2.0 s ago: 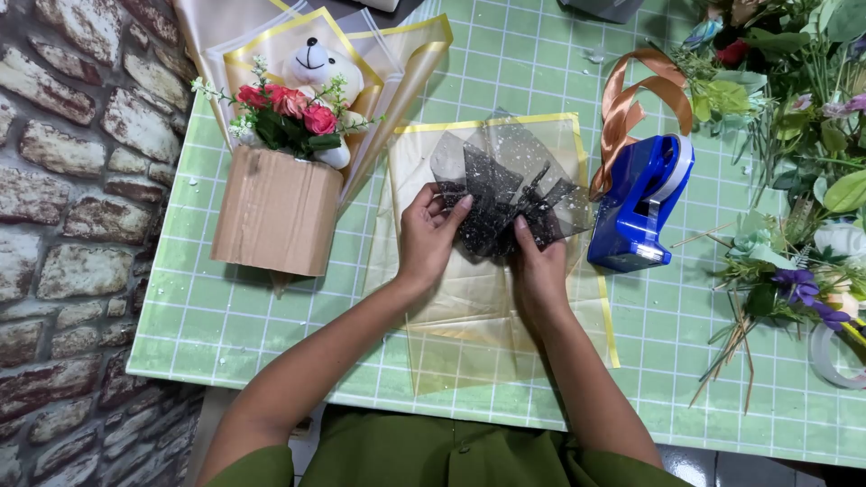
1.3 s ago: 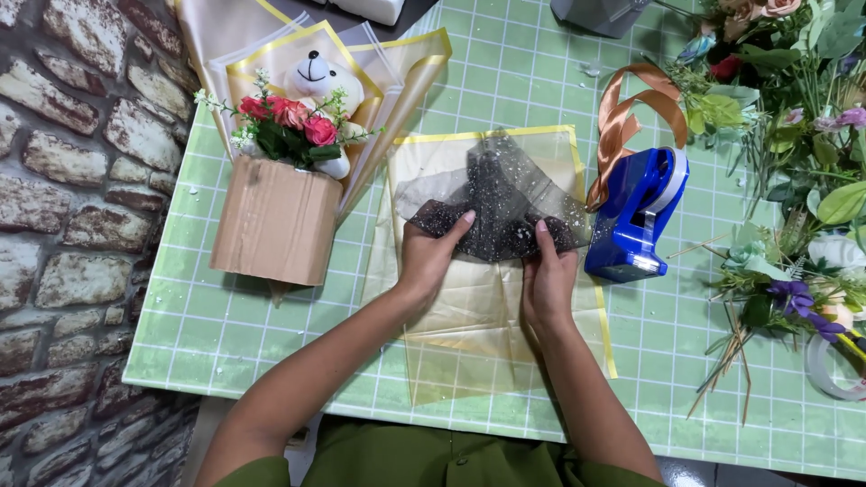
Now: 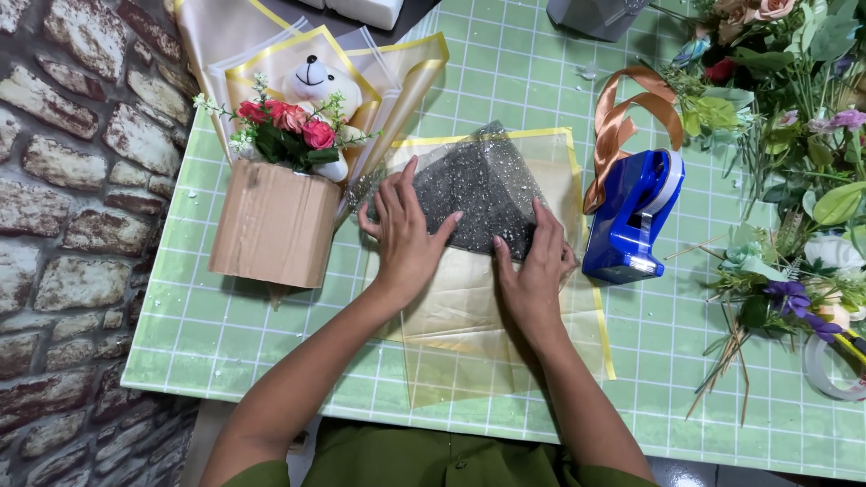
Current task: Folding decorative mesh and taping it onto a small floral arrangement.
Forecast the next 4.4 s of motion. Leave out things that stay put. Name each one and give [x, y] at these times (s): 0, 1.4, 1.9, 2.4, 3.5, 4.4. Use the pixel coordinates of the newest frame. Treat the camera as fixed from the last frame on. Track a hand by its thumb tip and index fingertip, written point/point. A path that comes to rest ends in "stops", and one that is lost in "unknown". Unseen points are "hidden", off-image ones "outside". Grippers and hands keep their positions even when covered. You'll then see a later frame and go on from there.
black glitter mesh: [476, 196] [481, 230] [481, 228] [473, 224] stops
left hand: [455, 215]/[409, 159] [446, 236]/[438, 215] [442, 232]/[461, 191] [499, 271]/[504, 231] [494, 272]/[469, 200] [480, 264]/[494, 220]
right hand: [497, 240]/[537, 199] [523, 229]/[530, 241] [520, 228]/[530, 235] [514, 231]/[528, 227] [479, 243]/[489, 203] [482, 250]/[496, 200]

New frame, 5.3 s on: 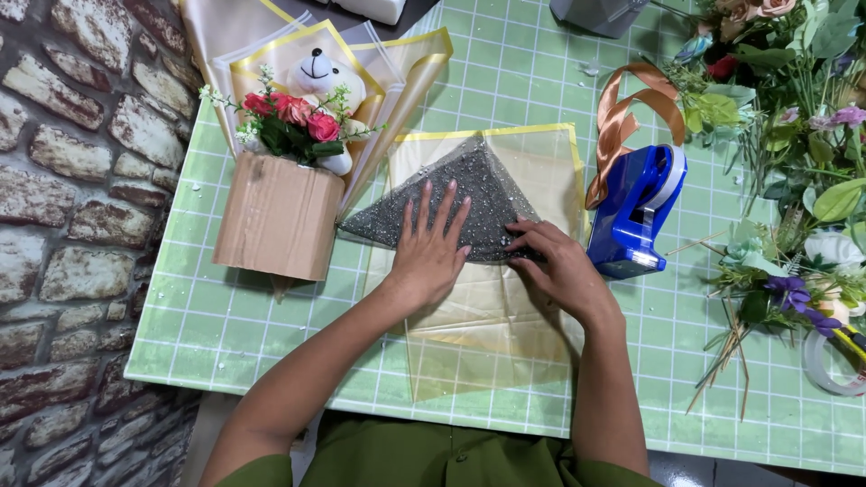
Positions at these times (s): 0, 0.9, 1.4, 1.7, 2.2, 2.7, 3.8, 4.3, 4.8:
left hand: [466, 246]/[465, 203] [456, 249]/[509, 240] [456, 248]/[503, 235] [456, 249]/[496, 231] [465, 249]/[477, 210] [405, 265]/[433, 213] [444, 222]/[453, 197] [453, 250]/[462, 248] [481, 266]/[484, 253]
right hand: [512, 262]/[509, 253] [530, 220]/[539, 201] [512, 225]/[525, 217] [497, 233]/[512, 213] [489, 245]/[510, 208] [488, 246]/[508, 208] [487, 245]/[509, 207] [489, 243]/[508, 208] [501, 245]/[528, 213]

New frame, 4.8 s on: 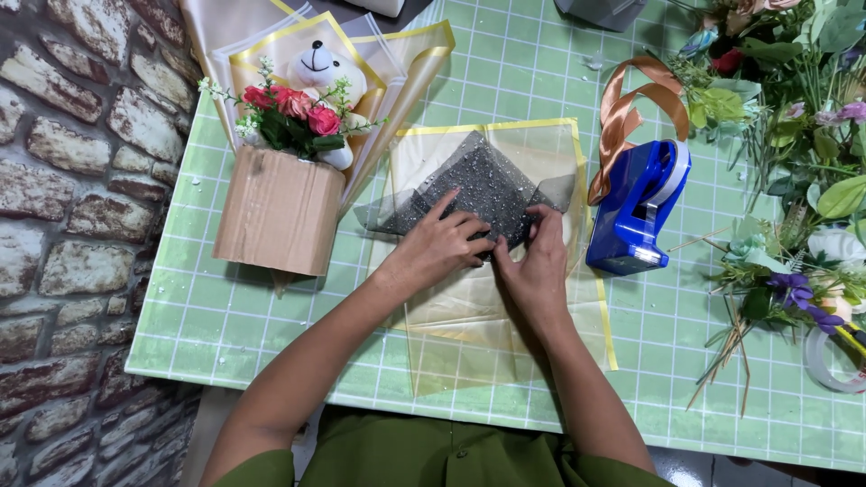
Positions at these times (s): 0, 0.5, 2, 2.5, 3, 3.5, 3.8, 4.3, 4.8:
black glitter mesh: [472, 191] [471, 191] [475, 187] [484, 179] [483, 182] [486, 185] [489, 181] [500, 166] [482, 178]
left hand: [481, 262]/[485, 250] [478, 260]/[487, 256] [470, 257]/[481, 251] [484, 228]/[507, 210] [476, 245]/[474, 196] [485, 236]/[464, 195] [483, 241]/[470, 191] [505, 236]/[443, 180] [493, 210]/[488, 222]
right hand: [502, 242]/[529, 209] [516, 229]/[539, 204] [495, 236]/[493, 230] [491, 239]/[492, 234] [487, 242]/[487, 235] [489, 246]/[502, 236] [507, 234]/[513, 235] [525, 217]/[532, 221] [494, 232]/[526, 214]

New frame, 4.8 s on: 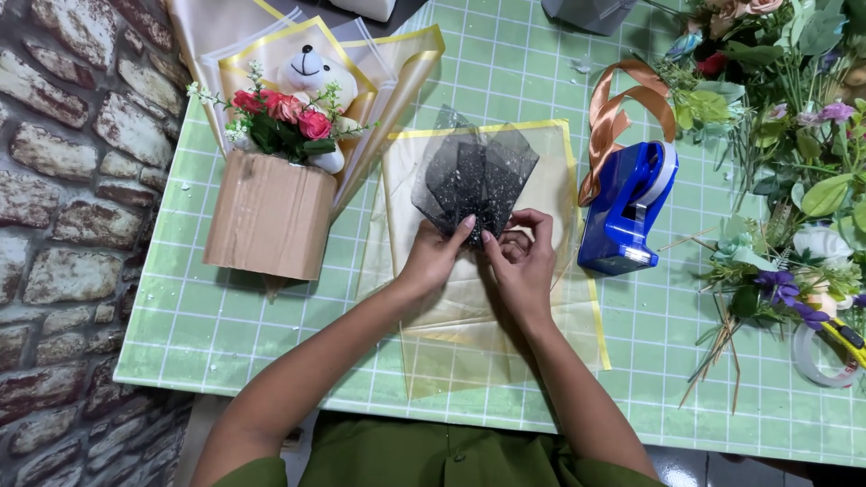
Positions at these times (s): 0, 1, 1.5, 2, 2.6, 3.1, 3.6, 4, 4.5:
black glitter mesh: [475, 180] [488, 185] [488, 193] [496, 202] [510, 192] [509, 197] [498, 197] [507, 198] [524, 199]
left hand: [486, 212]/[482, 223] [464, 204]/[457, 235] [478, 222]/[466, 201] [492, 253]/[488, 233] [468, 217]/[436, 184] [490, 227]/[488, 215] [481, 221]/[487, 218] [486, 222]/[485, 221] [491, 226]/[490, 227]
right hand: [487, 234]/[519, 215] [515, 213]/[524, 207] [480, 237]/[486, 232] [514, 216]/[515, 217] [517, 217]/[539, 202] [496, 226]/[497, 208] [509, 224]/[498, 208] [486, 227]/[503, 209] [502, 231]/[518, 219]

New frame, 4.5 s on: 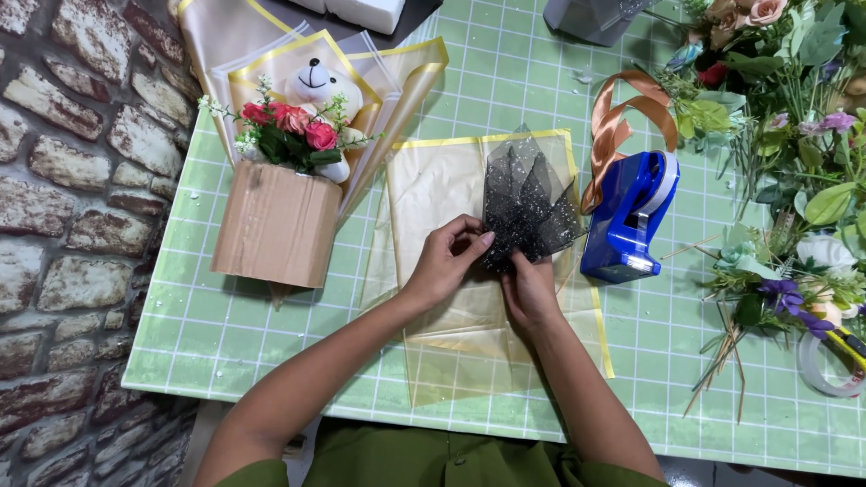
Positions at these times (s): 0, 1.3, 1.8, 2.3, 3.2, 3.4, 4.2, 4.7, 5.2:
black glitter mesh: [525, 208] [498, 195] [504, 211] [508, 215] [505, 220] [497, 210] [500, 216] [512, 209] [516, 209]
left hand: [492, 235]/[491, 236] [478, 222]/[464, 207] [482, 232]/[472, 229] [493, 239]/[488, 237] [494, 245]/[487, 240] [492, 242]/[487, 237] [496, 243]/[480, 221] [485, 230]/[481, 236] [499, 249]/[485, 255]
right hand: [504, 239]/[519, 228] [493, 234]/[508, 215] [495, 229]/[506, 223] [491, 243]/[503, 228] [496, 232]/[516, 232] [515, 231]/[512, 256] [511, 231]/[544, 214] [512, 224]/[521, 219] [519, 231]/[525, 226]

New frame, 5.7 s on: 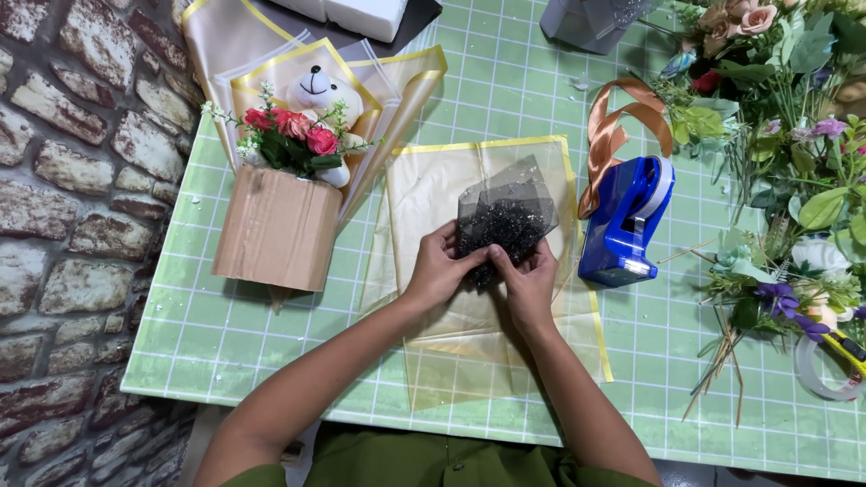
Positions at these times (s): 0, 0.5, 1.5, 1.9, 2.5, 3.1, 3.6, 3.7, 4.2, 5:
black glitter mesh: [502, 221] [479, 247] [479, 210] [503, 234] [504, 237] [500, 238] [497, 229] [501, 226] [507, 226] [501, 213]
left hand: [502, 254]/[488, 230] [463, 214]/[456, 185] [466, 217]/[473, 230] [496, 247]/[497, 249] [487, 243]/[475, 218] [497, 240]/[488, 227] [481, 223]/[473, 215] [489, 233]/[473, 209] [495, 244]/[479, 226] [488, 238]/[478, 224]
right hand: [492, 246]/[509, 233] [468, 251]/[477, 249] [505, 245]/[502, 229] [488, 228]/[516, 227] [494, 229]/[513, 225] [495, 237]/[516, 221] [496, 226]/[506, 230] [501, 223]/[510, 228] [500, 221]/[528, 224] [501, 239]/[521, 223]

